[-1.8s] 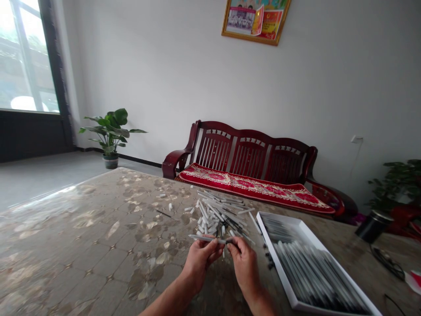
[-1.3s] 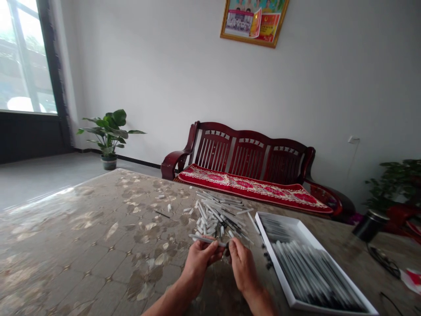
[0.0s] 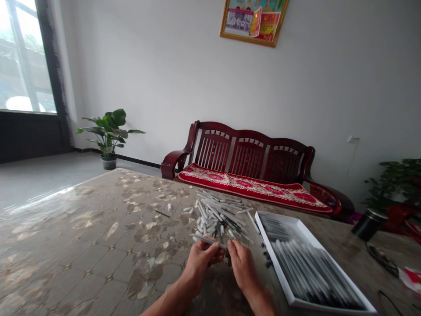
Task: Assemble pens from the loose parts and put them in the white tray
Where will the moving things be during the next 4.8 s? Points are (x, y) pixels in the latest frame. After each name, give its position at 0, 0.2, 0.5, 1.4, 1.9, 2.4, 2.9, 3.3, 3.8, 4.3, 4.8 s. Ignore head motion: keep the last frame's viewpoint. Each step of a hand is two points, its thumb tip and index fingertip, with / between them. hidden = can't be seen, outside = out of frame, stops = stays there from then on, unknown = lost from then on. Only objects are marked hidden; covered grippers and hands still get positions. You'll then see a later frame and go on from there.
grey pen barrel: (210, 242) (211, 243) (206, 236) (219, 241) (211, 233) (195, 221) (202, 227) (219, 234) (221, 237) (223, 241) (227, 241)
left hand: (222, 243)/(217, 245) (222, 242)/(217, 245) (216, 235)/(213, 240) (213, 245)/(217, 244) (209, 238)/(212, 235) (197, 225)/(198, 224) (202, 230)/(204, 227) (211, 240)/(216, 236) (214, 243)/(219, 239) (213, 246)/(221, 239) (216, 244)/(220, 241)
right hand: (229, 241)/(227, 256) (226, 242)/(227, 257) (237, 235)/(232, 248) (241, 245)/(237, 246) (242, 246)/(237, 240) (243, 243)/(236, 233) (235, 233)/(229, 231) (233, 226)/(234, 225) (230, 232)/(232, 231) (233, 236)/(235, 238) (244, 241)/(242, 231)

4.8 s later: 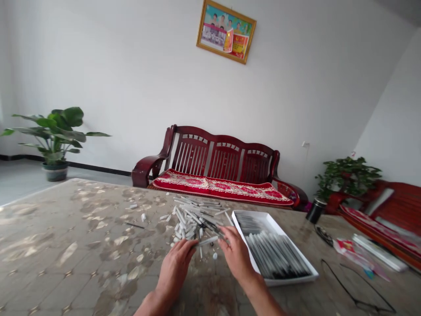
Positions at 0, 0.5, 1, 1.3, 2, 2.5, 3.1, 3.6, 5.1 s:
grey pen barrel: (206, 242) (211, 244) (262, 232) (266, 242) hidden hidden hidden hidden hidden
grey pen barrel: hidden hidden hidden hidden hidden hidden (166, 227) (181, 231) (189, 236)
left hand: (195, 247)/(199, 244) (210, 255)/(208, 258) (188, 236)/(188, 235) (182, 234)/(181, 234) (170, 235)/(169, 231) (170, 234)/(169, 232) (177, 229)/(179, 235) (178, 236)/(182, 232) (186, 241)/(192, 238)
right hand: (221, 239)/(220, 230) (207, 248)/(206, 250) (262, 237)/(265, 241) (270, 246)/(270, 249) (201, 218)/(200, 219) unknown

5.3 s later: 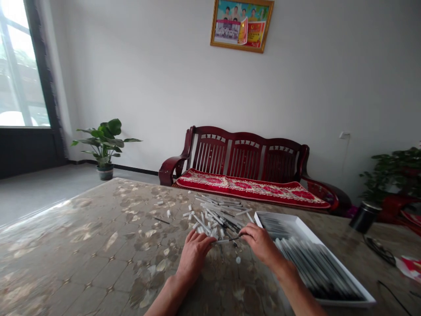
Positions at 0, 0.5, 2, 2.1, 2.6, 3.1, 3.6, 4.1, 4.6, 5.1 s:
grey pen barrel: (216, 242) (218, 237) (205, 235) (205, 235) (205, 235) (207, 237) (209, 239) (197, 229) (210, 231) (220, 236)
left hand: (211, 243)/(217, 241) (213, 242)/(217, 234) (207, 234)/(205, 233) (208, 234)/(206, 234) (210, 234)/(207, 234) (212, 235)/(208, 236) (212, 235)/(210, 238) (206, 228)/(205, 231) (210, 238)/(214, 238) (210, 247)/(217, 244)
right hand: (242, 235)/(238, 237) (225, 234)/(227, 233) (224, 236)/(223, 235) (224, 236)/(223, 236) (222, 235)/(221, 239) (224, 236)/(223, 247) (220, 242)/(220, 252) (232, 237)/(226, 230) (226, 235)/(221, 237) (237, 228)/(231, 225)

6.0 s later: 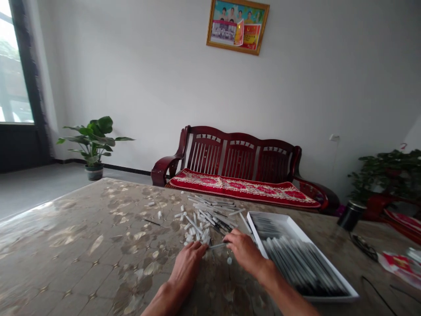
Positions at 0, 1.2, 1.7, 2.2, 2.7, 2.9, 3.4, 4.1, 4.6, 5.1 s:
grey pen barrel: (215, 246) (238, 241) hidden hidden hidden hidden hidden hidden hidden hidden
grey pen barrel: hidden hidden hidden hidden hidden hidden (188, 225) (198, 230) (194, 230) (198, 230)
left hand: (203, 254)/(211, 251) (209, 240)/(212, 242) (199, 234)/(198, 232) (195, 233)/(194, 230) (188, 227)/(187, 227) (190, 229)/(189, 228) (194, 228)/(197, 232) (190, 237)/(195, 232) stops
right hand: (229, 246)/(221, 246) (236, 237)/(238, 241) unknown

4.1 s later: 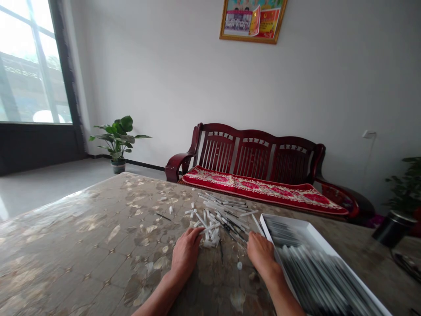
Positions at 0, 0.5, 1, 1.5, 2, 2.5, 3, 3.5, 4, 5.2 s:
grey pen barrel: (208, 228) (204, 229) (208, 229) (207, 229) (207, 229) (209, 232) (213, 233) (213, 226) (208, 238) (197, 231)
left hand: (200, 235)/(205, 230) (198, 234)/(203, 230) (200, 236)/(206, 231) (200, 234)/(206, 230) (199, 233)/(205, 229) (200, 237)/(209, 233) (208, 237)/(213, 235) (206, 235)/(209, 227) (207, 230)/(208, 236) (206, 229)/(205, 234)
right hand: (254, 240)/(250, 241) (253, 245)/(247, 240) (255, 251)/(248, 243) (238, 235)/(232, 234) (239, 236)/(231, 236) (240, 235)/(234, 240) (236, 223)/(225, 225) (228, 231)/(223, 229) (222, 233)/(213, 233) (274, 242)/(269, 246)

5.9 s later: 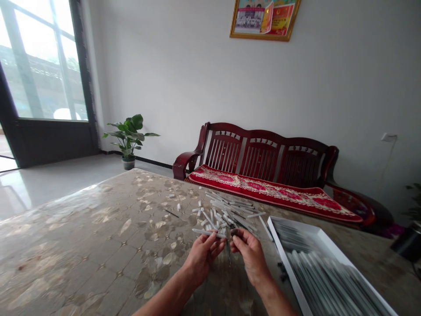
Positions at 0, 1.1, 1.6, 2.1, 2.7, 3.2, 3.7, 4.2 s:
grey pen barrel: (209, 233) (209, 234) (209, 236) (212, 238) (210, 237) (210, 237) (194, 226) (204, 221)
left hand: (216, 234)/(216, 233) (220, 235)/(217, 234) (222, 238)/(219, 238) (223, 238)/(221, 240) (223, 238)/(220, 239) (223, 238)/(220, 240) (208, 224)/(206, 228) (206, 230)/(208, 231)
right hand: (232, 236)/(231, 233) (230, 239)/(228, 238) (232, 237)/(229, 247) (230, 237)/(229, 250) (228, 239)/(227, 250) (228, 238)/(227, 252) (233, 238)/(226, 234) (232, 246)/(224, 245)

